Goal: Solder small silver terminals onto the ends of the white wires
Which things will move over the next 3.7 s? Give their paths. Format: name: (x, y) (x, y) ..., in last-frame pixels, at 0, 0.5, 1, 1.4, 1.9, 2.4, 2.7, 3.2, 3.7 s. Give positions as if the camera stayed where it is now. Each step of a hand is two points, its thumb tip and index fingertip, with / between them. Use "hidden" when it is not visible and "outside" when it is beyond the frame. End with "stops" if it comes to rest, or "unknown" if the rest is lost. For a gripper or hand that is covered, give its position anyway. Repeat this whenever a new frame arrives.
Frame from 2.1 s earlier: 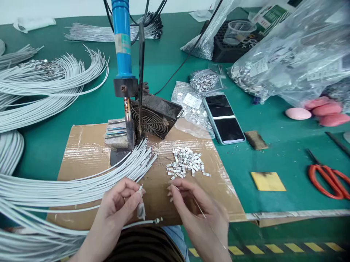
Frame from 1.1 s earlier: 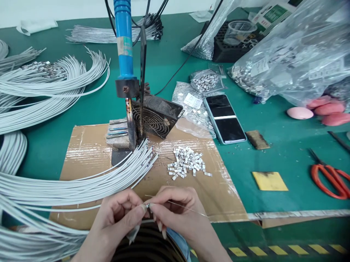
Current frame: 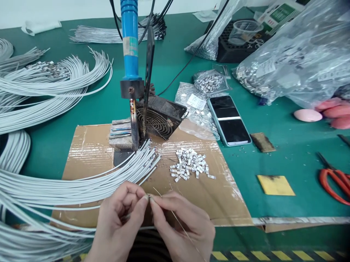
white wire: (129, 211) (125, 205) (128, 205) (130, 204) (129, 205) (127, 206) (129, 205) (130, 205) (128, 208)
thin solder wire: (179, 223) (192, 209) (182, 206) (181, 205) (178, 216) (183, 211) (187, 202) (191, 191) (190, 213)
small silver terminal: (150, 196) (147, 194) (149, 199) (149, 197) (148, 197) (148, 195) (148, 196) (146, 200) (154, 205)
left hand: (151, 192)/(143, 206) (150, 189)/(141, 199) (144, 192)/(143, 198) (145, 194)/(148, 201) (148, 186)/(144, 198) (153, 188)/(143, 200) (151, 188)/(141, 202) (148, 190)/(138, 205) (153, 194)/(141, 207)
right hand: (150, 200)/(145, 204) (158, 190)/(153, 191) (149, 191)/(143, 190) (150, 190)/(145, 190) (147, 193)/(141, 194) (148, 192)/(141, 194) (157, 188)/(149, 184) (153, 200)/(141, 197) (153, 198)/(143, 198)

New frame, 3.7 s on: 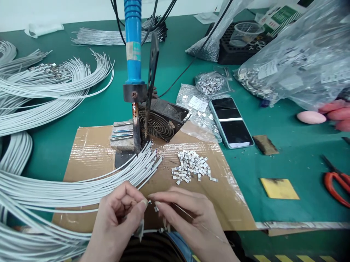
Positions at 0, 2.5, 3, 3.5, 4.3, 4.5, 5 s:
white wire: (130, 212) hidden hidden (140, 203) (108, 253) (112, 248) (120, 246)
thin solder wire: (192, 217) hidden hidden hidden outside outside outside
large clear plastic bag: (304, 60) (335, 45) outside outside outside stops
right hand: (155, 202)/(145, 201) (311, 48)/(321, 36) unknown

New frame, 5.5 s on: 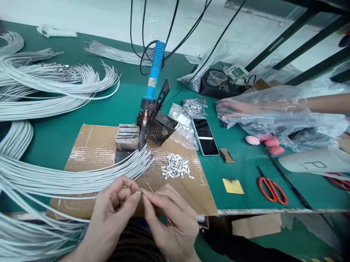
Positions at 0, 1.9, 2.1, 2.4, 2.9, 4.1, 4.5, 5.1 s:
white wire: (122, 204) hidden (114, 175) (108, 172) (116, 178) (118, 184) stops
thin solder wire: (161, 207) hidden hidden hidden (166, 178) hidden hidden (190, 199)
yellow sponge: (233, 186) (236, 163) (193, 162) (140, 153) (138, 160) (222, 173) stops
right hand: (146, 199)/(139, 197) (248, 161)/(247, 158) (204, 160)/(205, 160) (148, 151)/(152, 152) (145, 157)/(147, 157) (221, 172)/(197, 170) (154, 169)/(141, 170) (168, 176)/(168, 176)

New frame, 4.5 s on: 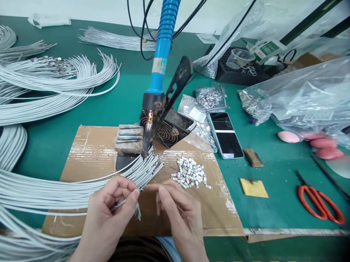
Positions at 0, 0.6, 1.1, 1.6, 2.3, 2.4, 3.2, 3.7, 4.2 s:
white wire: (119, 205) (118, 201) (122, 201) (124, 202) (124, 202) (124, 202) (123, 184) (123, 176) (124, 171)
thin solder wire: hidden (210, 220) (203, 211) (188, 209) (187, 209) (186, 209) (177, 203) (172, 193) (173, 189)
small silver terminal: hidden (176, 184) (167, 191) (147, 193) (146, 196) (146, 196) (143, 175) (144, 166) (145, 162)
left hand: (141, 189)/(137, 195) (140, 191)/(135, 193) (142, 190)/(137, 194) (147, 196)/(140, 200) (147, 196)/(140, 202) (147, 195)/(141, 202) (139, 176)/(136, 184) (140, 169)/(138, 175) (143, 162)/(140, 168)
right hand: (162, 185)/(146, 184) (179, 186)/(179, 186) (168, 188)/(170, 191) (149, 189)/(147, 194) (148, 191)/(146, 195) (149, 190)/(146, 194) (165, 180)/(165, 197) (157, 176)/(158, 186) (156, 170)/(159, 181)

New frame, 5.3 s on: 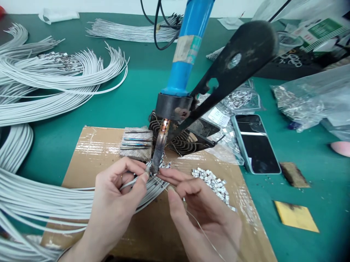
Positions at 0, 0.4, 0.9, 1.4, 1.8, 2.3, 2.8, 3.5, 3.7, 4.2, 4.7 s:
right hand: (170, 187)/(174, 204) (169, 187)/(172, 202) (169, 186)/(172, 202) (169, 185)/(171, 201) (168, 185)/(171, 201) (167, 184)/(170, 201) stops

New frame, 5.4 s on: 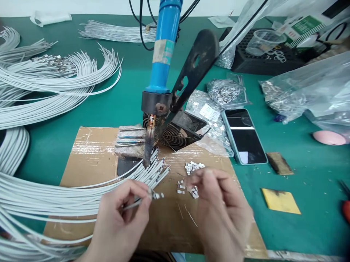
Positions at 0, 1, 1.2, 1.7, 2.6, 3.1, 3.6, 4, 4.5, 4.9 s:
white wire: hidden (151, 260) (151, 247) (143, 234) (136, 228) (139, 232) (139, 239) (141, 236) (139, 232) (136, 228)
thin solder wire: (190, 215) (222, 240) (228, 245) (209, 243) (199, 244) (202, 245) (206, 246) (213, 245) (202, 259) (209, 240)
small silver terminal: hidden hidden (189, 198) (171, 219) (160, 220) (164, 226) (166, 237) (169, 228) (161, 214) (163, 219)
left hand: (149, 195)/(148, 208) outside (174, 232)/(171, 250) (165, 221)/(159, 233) (156, 216)/(152, 232) (160, 220)/(154, 234) (168, 229)/(151, 245) (167, 222)/(157, 242) (168, 213)/(157, 219) (169, 215)/(156, 223)
right hand: (205, 172)/(196, 177) (186, 194)/(182, 196) (190, 200)/(186, 199) (170, 216)/(166, 220) (159, 219)/(153, 214) (161, 224)/(155, 221) (157, 247)/(163, 242) (160, 231)/(167, 236) (162, 219)/(154, 214) (164, 219)/(158, 209)

